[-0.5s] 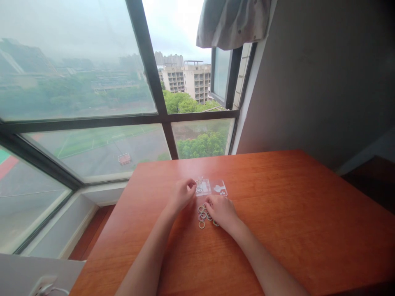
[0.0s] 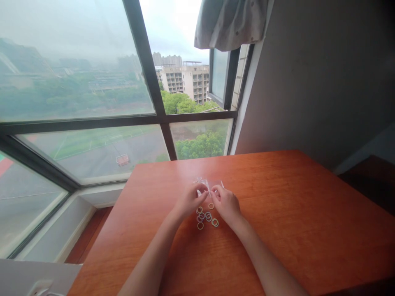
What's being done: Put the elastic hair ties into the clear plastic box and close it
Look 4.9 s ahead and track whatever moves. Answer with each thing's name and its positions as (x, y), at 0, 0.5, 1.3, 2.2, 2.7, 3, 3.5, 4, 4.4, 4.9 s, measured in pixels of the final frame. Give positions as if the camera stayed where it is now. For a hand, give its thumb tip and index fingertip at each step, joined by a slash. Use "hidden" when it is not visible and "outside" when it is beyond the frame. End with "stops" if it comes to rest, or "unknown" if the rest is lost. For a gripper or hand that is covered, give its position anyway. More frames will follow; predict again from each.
light blue hair tie: (207, 215) (207, 215) (208, 214) (211, 195) hidden hidden hidden hidden hidden hidden
pale green hair tie: (209, 217) (209, 217) (209, 217) (209, 217) (209, 217) (209, 217) (209, 217) (209, 217) (209, 216) (211, 193)
left hand: (208, 192)/(208, 194) (199, 189)/(200, 191) (191, 187)/(193, 189) (209, 196)/(209, 197) (205, 195)/(205, 197) (195, 188)/(196, 190) (194, 189)/(195, 191) (193, 189)/(195, 191) (195, 189)/(196, 191) (209, 195)/(208, 197)
right hand: (212, 193)/(212, 194) (210, 196)/(210, 198) (212, 214)/(210, 212) (213, 196)/(214, 199) (213, 195)/(214, 198) (214, 195)/(215, 198) (214, 197)/(215, 200) (212, 214)/(209, 215) (211, 212)/(211, 215) (214, 194)/(213, 195)

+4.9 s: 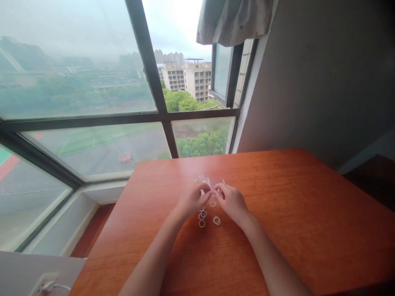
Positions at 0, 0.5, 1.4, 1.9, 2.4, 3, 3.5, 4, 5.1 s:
light blue hair tie: (203, 214) (203, 214) (204, 214) (205, 214) (213, 197) hidden hidden hidden hidden
yellow hair tie: (217, 220) (217, 220) (217, 220) (217, 220) (217, 220) (217, 220) (217, 220) (212, 213) (209, 208)
left hand: (211, 193)/(210, 195) (197, 186)/(198, 188) (194, 186)/(195, 187) (194, 186)/(195, 187) (202, 187)/(203, 188) (204, 192)/(206, 193) (194, 187)/(195, 188) (196, 187)/(197, 189) (198, 189)/(200, 191)
right hand: (215, 192)/(215, 193) (217, 194)/(216, 196) (208, 211)/(206, 212) (210, 211)/(209, 214) (214, 196)/(214, 197) (216, 194)/(215, 195) (219, 219)/(220, 218) (215, 211)/(215, 212) (218, 218)/(217, 221)

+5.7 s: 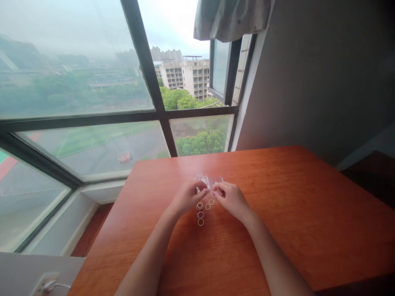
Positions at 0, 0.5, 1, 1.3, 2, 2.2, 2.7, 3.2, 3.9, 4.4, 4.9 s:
lilac hair tie: (201, 215) (201, 215) (201, 215) (201, 215) (202, 214) (205, 213) (209, 203) (210, 190) hidden hidden hidden
pink hair tie: (201, 215) (201, 215) (201, 215) (201, 215) (202, 215) (205, 214) (206, 210) (206, 210) (206, 211) (206, 212) (209, 188)
left hand: (208, 191)/(207, 193) (207, 194)/(209, 197) (194, 187)/(195, 188) (193, 186)/(195, 187) (194, 186)/(196, 187) (194, 186)/(195, 187) (196, 186)/(197, 188) (208, 191)/(209, 194) (198, 180)/(199, 181) (196, 180)/(197, 180) (205, 185)/(205, 188)
right hand: (215, 192)/(214, 194) (213, 193)/(212, 195) (215, 194)/(213, 196) (209, 205)/(207, 207) (205, 213)/(204, 214) (207, 211)/(206, 213) (212, 201)/(211, 203) (215, 190)/(214, 190) (208, 210)/(203, 209) (208, 209)/(208, 212) (212, 189)/(212, 191)

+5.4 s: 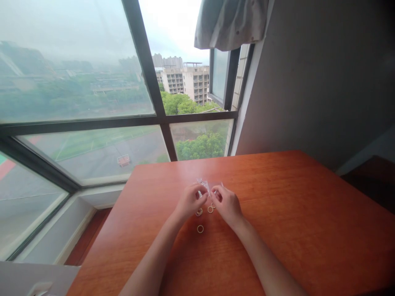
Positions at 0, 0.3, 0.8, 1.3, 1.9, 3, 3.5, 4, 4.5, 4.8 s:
pink hair tie: (198, 214) (198, 214) (198, 214) (198, 214) (199, 214) (207, 195) (199, 186) hidden hidden hidden
left hand: (206, 195)/(208, 197) (200, 185)/(200, 187) (195, 186)/(196, 187) (192, 198)/(194, 201) (194, 213)/(197, 214) (202, 194)/(204, 196) (197, 184)/(198, 185) (195, 183)/(196, 183) (195, 187)/(196, 187) (195, 187)/(197, 187)
right hand: (212, 193)/(212, 195) (211, 197)/(210, 198) (208, 204)/(207, 207) (205, 212)/(203, 214) (211, 209)/(207, 210) (210, 195)/(209, 200) (212, 195)/(210, 196) (215, 198)/(213, 200) (214, 206)/(215, 204) (216, 207)/(215, 209)

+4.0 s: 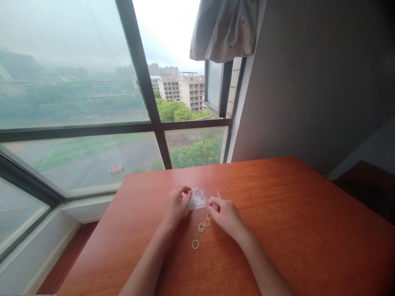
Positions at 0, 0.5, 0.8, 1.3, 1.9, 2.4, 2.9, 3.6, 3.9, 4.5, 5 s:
yellow hair tie: (207, 223) (207, 223) (207, 223) (207, 223) (207, 223) (207, 223) (207, 223) (206, 230) (208, 219) (207, 204) (203, 203)
yellow hair tie: (209, 216) (209, 217) (208, 219) (209, 208) (208, 208) (205, 206) hidden hidden hidden hidden hidden
left hand: (191, 193)/(191, 193) (190, 197)/(192, 197) (190, 198)/(192, 197) (197, 201)/(199, 201) (203, 210)/(207, 212) (201, 208)/(203, 210) (192, 198)/(194, 197) (190, 200)/(194, 199) (191, 199)/(194, 199) (205, 204)/(205, 206) (197, 200)/(198, 201)
right hand: (211, 208)/(209, 210) (211, 218)/(211, 216) (213, 218)/(212, 220) (213, 207)/(212, 209) (212, 206)/(211, 208) (210, 205)/(209, 207) (211, 210)/(208, 211) (208, 226)/(206, 229) (211, 217)/(210, 219) (212, 202)/(211, 204) (213, 203)/(212, 202)

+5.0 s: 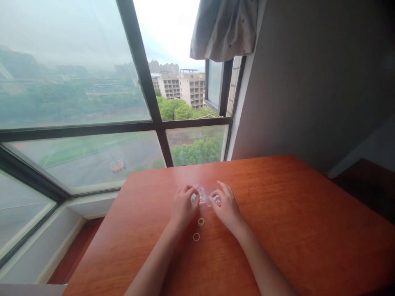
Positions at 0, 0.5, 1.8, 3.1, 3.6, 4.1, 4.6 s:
yellow hair tie: (201, 221) (201, 221) (209, 202) hidden hidden hidden hidden
left hand: (198, 196)/(199, 197) (192, 195)/(194, 195) (203, 199)/(205, 199) (188, 193)/(191, 192) stops
right hand: (213, 199)/(212, 199) (208, 213)/(206, 215) (215, 200)/(214, 201) (206, 229)/(201, 225) (205, 225)/(204, 226) stops

